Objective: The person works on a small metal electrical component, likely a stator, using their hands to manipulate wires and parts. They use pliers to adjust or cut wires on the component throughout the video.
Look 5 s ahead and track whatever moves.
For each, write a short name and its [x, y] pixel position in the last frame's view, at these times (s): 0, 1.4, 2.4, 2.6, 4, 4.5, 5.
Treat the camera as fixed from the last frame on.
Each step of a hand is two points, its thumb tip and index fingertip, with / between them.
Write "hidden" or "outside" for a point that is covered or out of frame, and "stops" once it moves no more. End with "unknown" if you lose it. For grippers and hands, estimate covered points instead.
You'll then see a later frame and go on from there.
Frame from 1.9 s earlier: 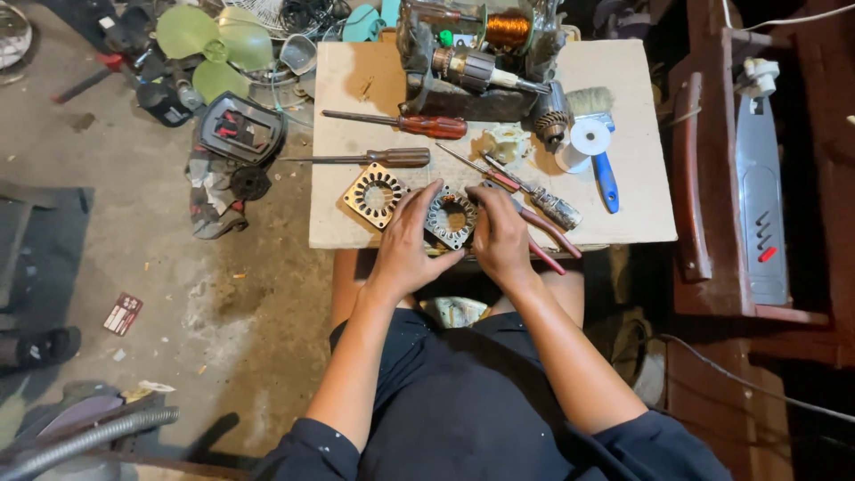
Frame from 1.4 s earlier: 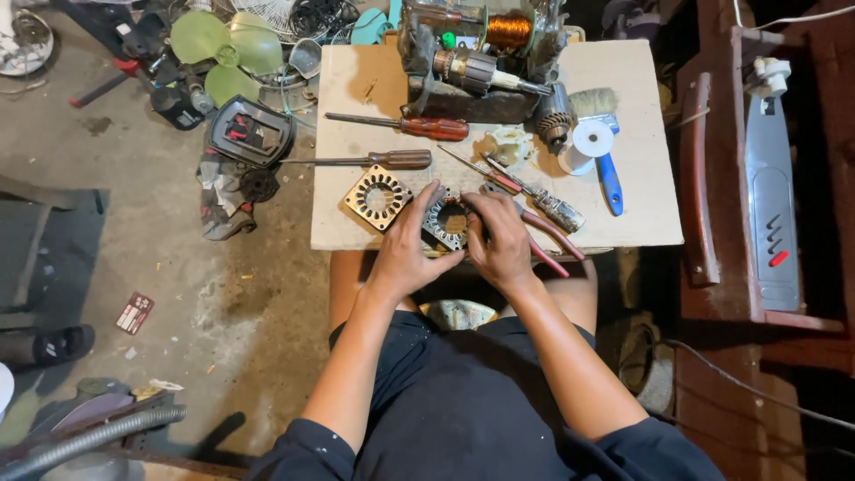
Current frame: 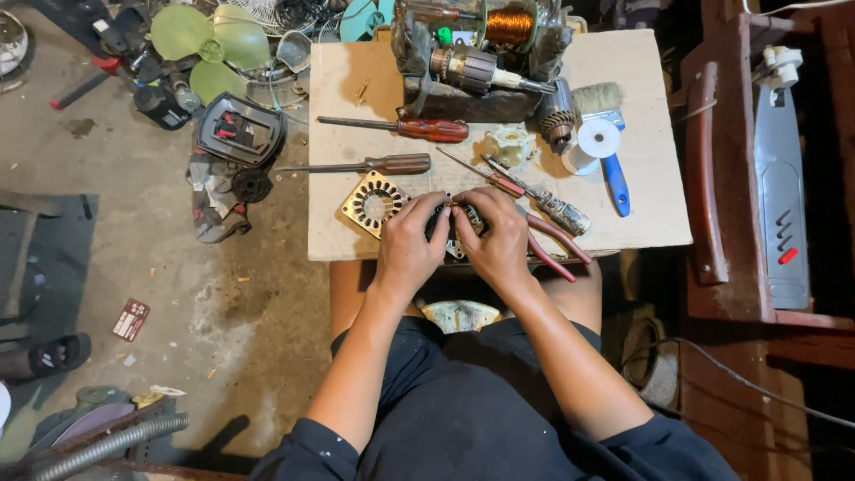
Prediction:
red-handled pliers: [537, 231] [537, 231] [537, 231] [537, 231] [527, 226] [512, 232] [494, 238]
right hand: [456, 208]/[456, 197] [459, 208]/[461, 200] [461, 207]/[460, 201] [461, 208]/[460, 201] [537, 276]/[531, 235] [523, 286]/[518, 223] [508, 278]/[492, 232]

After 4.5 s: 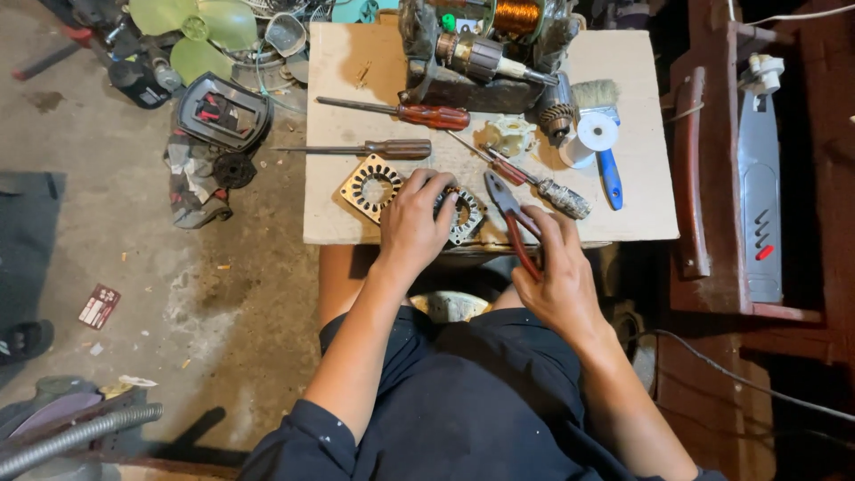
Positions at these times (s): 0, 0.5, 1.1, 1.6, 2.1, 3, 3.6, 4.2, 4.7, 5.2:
red-handled pliers: [514, 216] [497, 222] [493, 221] [487, 223] [490, 222] [505, 210] [482, 196] [493, 204] [482, 199] [485, 208]
left hand: [453, 196]/[455, 185] [452, 197]/[450, 184] [451, 196]/[450, 185] [447, 201]/[447, 185] [443, 196]/[448, 183] [471, 231]/[450, 184] [471, 227]/[455, 195] [468, 227]/[456, 191] [470, 231]/[426, 209] [469, 232]/[435, 199]
right hand: [524, 270]/[522, 207] [509, 261]/[496, 215] [510, 261]/[494, 216] [509, 257]/[489, 215] [508, 260]/[496, 217] [522, 247]/[512, 201] [504, 234]/[480, 185] [509, 244]/[495, 195] [501, 240]/[484, 193] [504, 245]/[489, 201]

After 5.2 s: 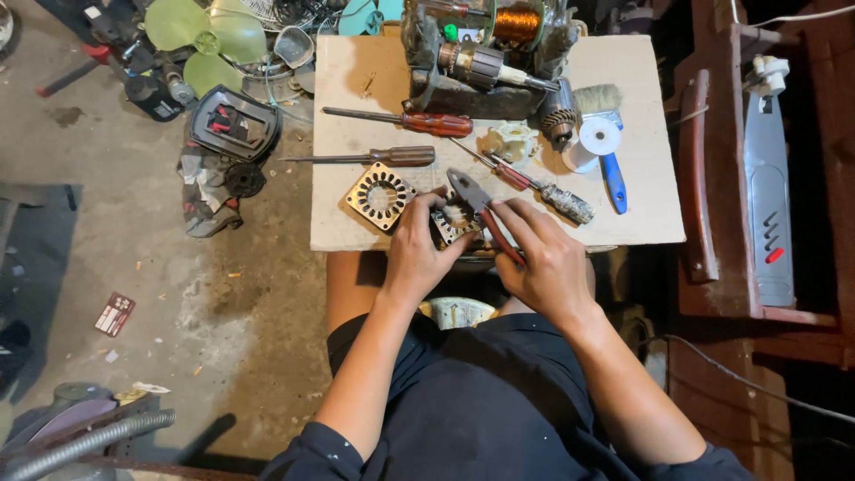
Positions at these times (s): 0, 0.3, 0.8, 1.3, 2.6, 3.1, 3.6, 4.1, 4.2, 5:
red-handled pliers: [489, 214] [520, 209] [517, 213] [522, 209] [504, 231] [504, 233] [504, 232] [486, 241] stops
left hand: [473, 237]/[440, 205] [477, 231]/[460, 179] [467, 198]/[465, 181] [460, 194]/[464, 183] [458, 190]/[469, 185] [461, 190]/[466, 184] [457, 200]/[460, 187] [455, 199]/[459, 190] [454, 198]/[458, 190] [449, 202]/[460, 188]
right hand: [508, 250]/[493, 206] [527, 254]/[529, 208] [521, 250]/[525, 224] [535, 238]/[536, 243] [519, 262]/[502, 253] [508, 272]/[514, 270] [515, 273]/[518, 272] [509, 259]/[531, 291] [511, 254]/[536, 289] [514, 250]/[534, 282]

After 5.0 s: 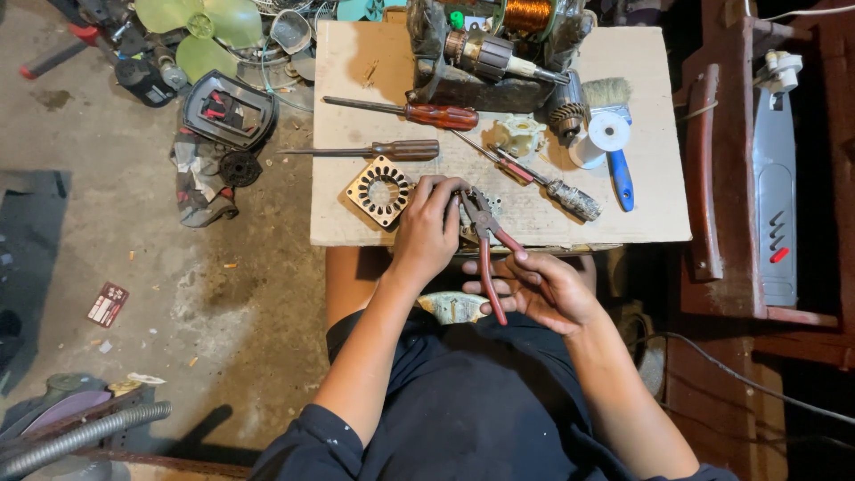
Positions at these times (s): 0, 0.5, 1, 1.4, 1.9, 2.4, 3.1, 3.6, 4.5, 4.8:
red-handled pliers: [490, 237] [490, 234] [492, 233] [494, 234] [523, 228] [520, 211] [519, 201] [521, 200] [534, 229] [524, 237]
left hand: [455, 201]/[466, 186] [456, 200]/[467, 188] [454, 197]/[462, 188] [456, 197]/[464, 188] [458, 199]/[466, 186] [456, 198]/[466, 187] [454, 195]/[461, 179] [454, 197]/[463, 185] [449, 238]/[452, 180] [478, 236]/[456, 201]
right hand: [522, 252]/[542, 285] [521, 250]/[536, 285] [522, 243]/[533, 277] [522, 245]/[531, 276] [538, 269]/[525, 234] [542, 239]/[527, 213] [539, 218]/[523, 201] [524, 214]/[526, 203] [554, 267]/[532, 235] [545, 274]/[522, 242]

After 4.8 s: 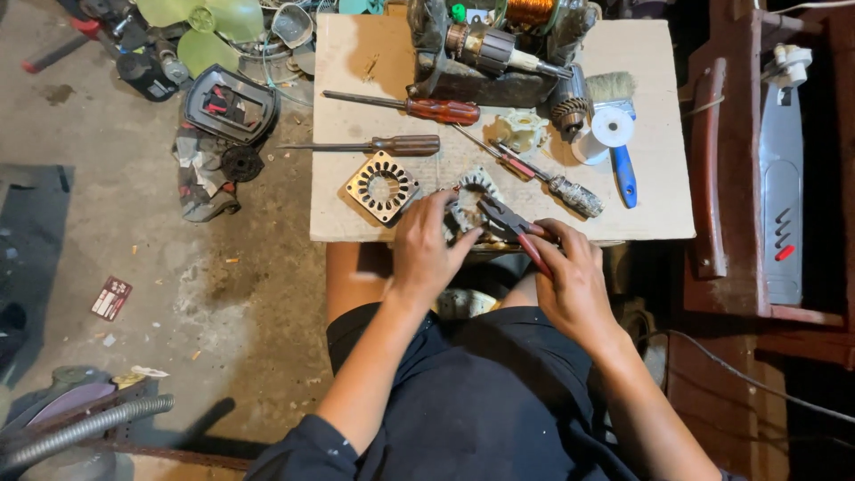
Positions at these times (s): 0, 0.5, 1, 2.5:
silver square motor stator: [473, 202] [485, 187] [488, 184] [492, 189]
red-handled pliers: [525, 232] [496, 239] [488, 233] [555, 215]
left hand: [478, 231]/[457, 196] [455, 202]/[460, 175] [459, 205]/[465, 184] [471, 198]/[472, 190]
right hand: [546, 270]/[522, 238] [528, 291]/[493, 262] [518, 283]/[487, 254] [552, 237]/[563, 234]

